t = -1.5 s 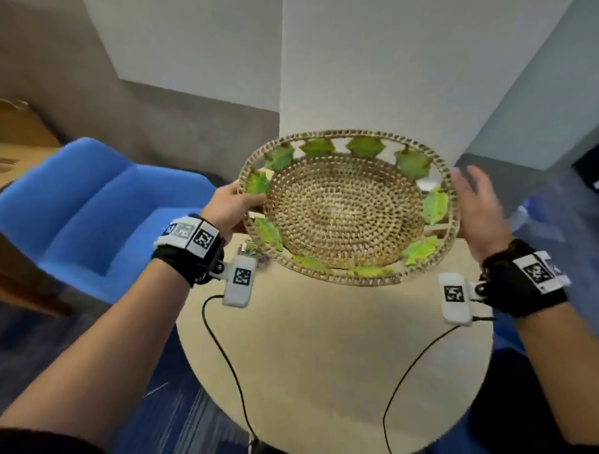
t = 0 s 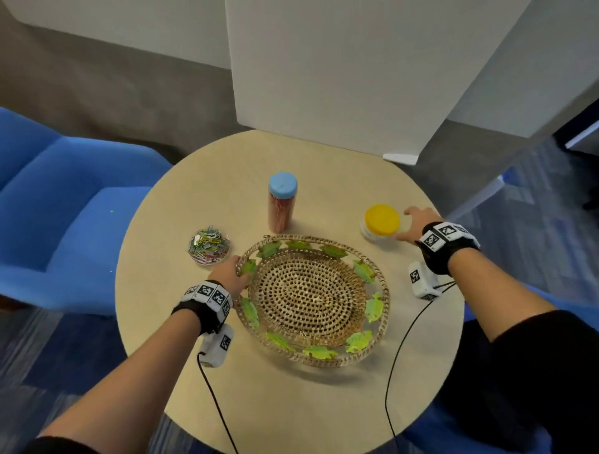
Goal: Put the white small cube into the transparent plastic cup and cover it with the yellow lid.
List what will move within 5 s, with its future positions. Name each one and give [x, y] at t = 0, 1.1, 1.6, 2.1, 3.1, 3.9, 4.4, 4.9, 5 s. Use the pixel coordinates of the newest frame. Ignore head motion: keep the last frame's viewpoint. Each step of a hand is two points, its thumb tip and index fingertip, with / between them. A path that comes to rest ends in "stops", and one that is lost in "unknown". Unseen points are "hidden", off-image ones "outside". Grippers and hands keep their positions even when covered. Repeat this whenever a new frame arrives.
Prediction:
woven basket with green leaves: [312, 300] [307, 328] stops
yellow lid: [382, 219] [362, 214] [323, 249] [337, 261] [375, 253] stops
transparent plastic cup: [377, 229] [352, 205] [352, 208] [352, 208] [351, 211] [311, 228] [259, 235] stops
bunch of small white packets: hidden [330, 223] [330, 223] [330, 223] [330, 223] [322, 228] [318, 230] [318, 223] [316, 222]
left hand: [251, 273]/[242, 265] [228, 284]/[219, 290] [230, 296]/[214, 295] [224, 281]/[220, 280] [251, 265]/[248, 247] [304, 214]/[306, 218] [252, 213]/[254, 223] [258, 218]/[255, 224] [258, 219]/[254, 225]
right hand: [395, 239]/[405, 221] [347, 229]/[365, 204] [323, 270]/[313, 234] [333, 287]/[323, 252] [346, 223]/[346, 199] [322, 213]/[311, 215] [329, 243]/[332, 219] [323, 221]/[327, 214] [313, 227]/[316, 213]

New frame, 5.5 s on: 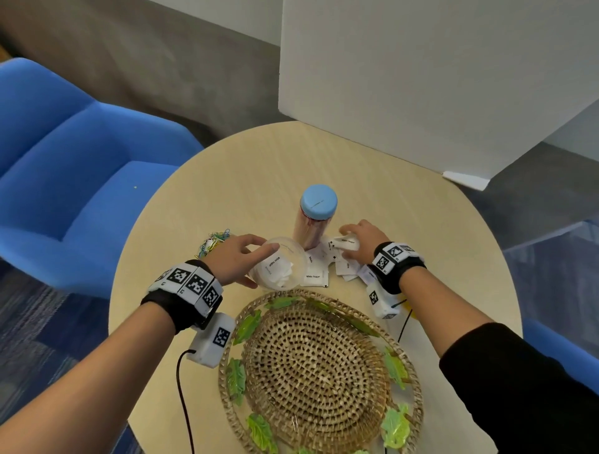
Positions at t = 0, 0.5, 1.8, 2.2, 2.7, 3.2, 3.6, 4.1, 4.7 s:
transparent plastic cup: [279, 265] [330, 269] [387, 243] stops
bunch of small white packets: [344, 246] [381, 248] [373, 284] [373, 286] [379, 292] [309, 279] [305, 277] [312, 274] [334, 279]
small stack of white packets: hidden hidden [350, 278] [353, 278] [344, 279] [269, 266] [278, 274] [278, 278] [301, 279]
left hand: [278, 244]/[271, 244] [328, 254]/[319, 241] [348, 280]/[345, 254] [348, 255]/[350, 247] [336, 291]/[326, 273] [277, 264]/[271, 256] [280, 273]/[265, 262] [274, 286]/[262, 266] [311, 284]/[306, 273]
right hand: [343, 254]/[344, 232] [371, 257]/[379, 248] [401, 247]/[406, 243] [375, 291]/[380, 281] [385, 296]/[384, 288] [325, 289]/[324, 284] [312, 284]/[323, 274] [313, 281]/[321, 262] [327, 279]/[329, 260]

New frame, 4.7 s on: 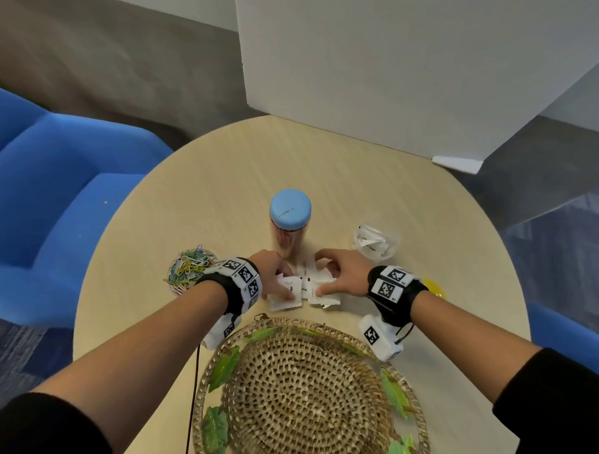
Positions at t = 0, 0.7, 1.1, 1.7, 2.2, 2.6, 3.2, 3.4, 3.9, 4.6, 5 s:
transparent plastic cup: [376, 242] [376, 242] [376, 242] [376, 242] [379, 248] [366, 247] stops
bunch of small white packets: [321, 289] [314, 286] [322, 284] [428, 256] [405, 225] [393, 227] [375, 230] [367, 234] [365, 241] stops
small stack of white packets: [285, 292] [253, 280] [282, 280] [390, 218] [380, 234] [363, 235] hidden hidden hidden hidden hidden
left hand: [296, 298]/[291, 285] [262, 282]/[246, 277] [296, 282]/[276, 283] [391, 221]/[384, 230] [379, 236]/[368, 242] [370, 245]/[356, 214] [353, 237]/[355, 237] [358, 223]/[353, 206] [359, 230]/[355, 232] [371, 241]/[364, 235] [361, 243]/[358, 245]
right hand: [314, 290]/[315, 268] [312, 288]/[295, 260] [318, 291]/[333, 284] [423, 253]/[428, 257] [403, 221]/[407, 222] [392, 226]/[393, 223] [372, 233]/[381, 230] [372, 233]/[377, 237] [379, 249]/[384, 245] [370, 242]/[375, 239] [400, 246]/[405, 246]

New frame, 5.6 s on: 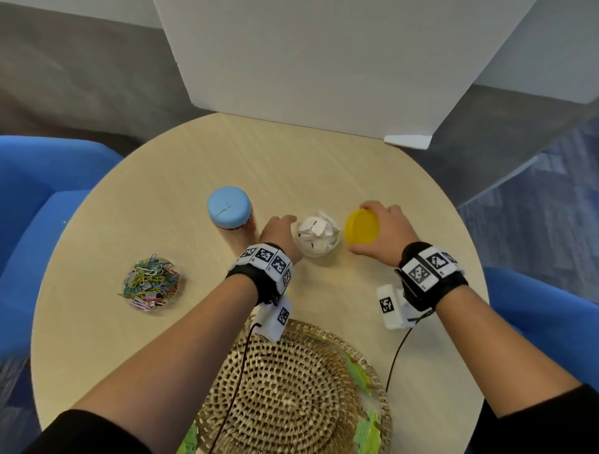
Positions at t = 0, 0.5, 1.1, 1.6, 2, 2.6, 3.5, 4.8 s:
yellow lid: [361, 227] [323, 229] [354, 213] [341, 251] [293, 336] [233, 437] outside [259, 397]
transparent plastic cup: [317, 236] [320, 246] [334, 221] [320, 231] [284, 277] [263, 319] [255, 379] [270, 370]
left hand: [299, 248]/[294, 214] [304, 255]/[297, 223] [313, 201]/[321, 216] [309, 194]/[316, 209] [269, 237]/[293, 280] [242, 276]/[269, 321] [243, 347]/[253, 392] [152, 348]/[146, 342]
right hand: [350, 251]/[362, 211] [332, 256]/[313, 216] [342, 237]/[342, 194] [336, 200]/[335, 202] [299, 296]/[305, 236] [238, 337]/[285, 265] [246, 401]/[277, 374] [259, 410]/[265, 341]

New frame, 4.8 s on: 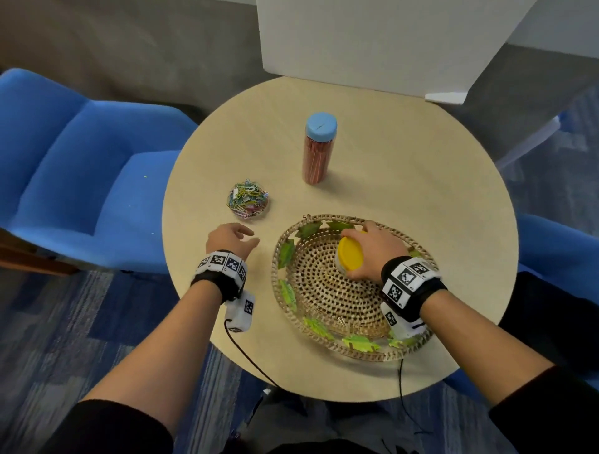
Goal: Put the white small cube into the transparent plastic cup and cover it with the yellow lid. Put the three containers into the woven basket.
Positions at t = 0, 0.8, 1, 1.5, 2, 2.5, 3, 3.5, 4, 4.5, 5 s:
woven basket with green leaves: [354, 287] [354, 287] [354, 287] [354, 287] [354, 287] [354, 287] [354, 287] [354, 287] [354, 284] [353, 283] [359, 226]
yellow lid: [351, 253] [362, 256] [362, 256] [362, 256] [362, 256] [362, 256] [362, 256] [362, 256] [362, 256] [363, 251] [367, 188]
transparent plastic cup: [343, 261] [354, 268] [354, 268] [354, 268] [354, 268] [354, 268] [354, 268] [354, 268] [354, 268] [356, 267] [361, 208]
tall jar with blue lid: [318, 148] [317, 152] [324, 143] [324, 226] [327, 236] [327, 237] [330, 236] [330, 236] [330, 236] [327, 235] [333, 171]
clear container of colorful paper clips: [248, 200] [248, 200] [248, 200] [248, 200] [257, 199] [251, 201] [301, 263] [339, 296] [333, 295] [328, 292] [336, 233]
left hand: [259, 237]/[253, 234] [260, 257]/[245, 240] [260, 259]/[244, 242] [254, 235]/[226, 214] [267, 225]/[254, 176] [257, 223]/[250, 183] [303, 297]/[302, 242] [334, 323]/[348, 276] [315, 308]/[318, 290] [278, 246]/[283, 227] [284, 186]/[291, 172]
right hand: [344, 275]/[343, 232] [310, 147]/[311, 126] [320, 137]/[322, 116] [321, 233]/[306, 204] [324, 246]/[312, 208] [323, 254]/[313, 205] [348, 252]/[342, 195] [391, 270]/[389, 228] [405, 266]/[416, 254] [424, 272]/[435, 270] [430, 201]/[435, 204]

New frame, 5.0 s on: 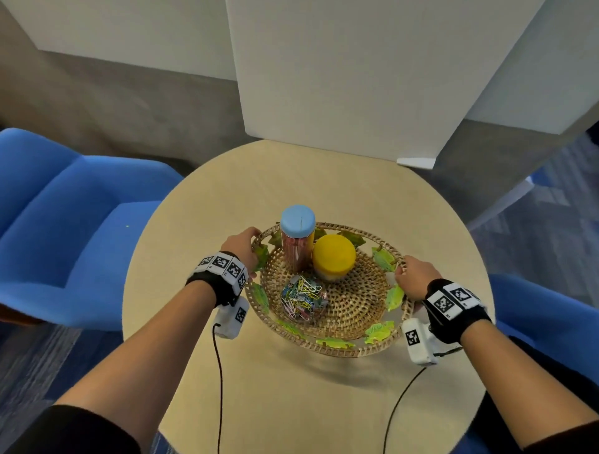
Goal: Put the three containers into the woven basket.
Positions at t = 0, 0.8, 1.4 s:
woven basket with green leaves: [329, 289] [323, 185] [323, 176]
yellow lid: [334, 254] [323, 156] [324, 149]
transparent plastic cup: [331, 271] [322, 175] [322, 167]
tall jar with blue lid: [298, 238] [294, 143] [297, 135]
clear container of colorful paper clips: [304, 298] [301, 194] [303, 185]
left hand: [250, 251]/[258, 236] [258, 167]/[262, 152] [264, 151]/[264, 139]
right hand: [397, 268]/[404, 270] [374, 168]/[383, 172] [368, 164]/[376, 164]

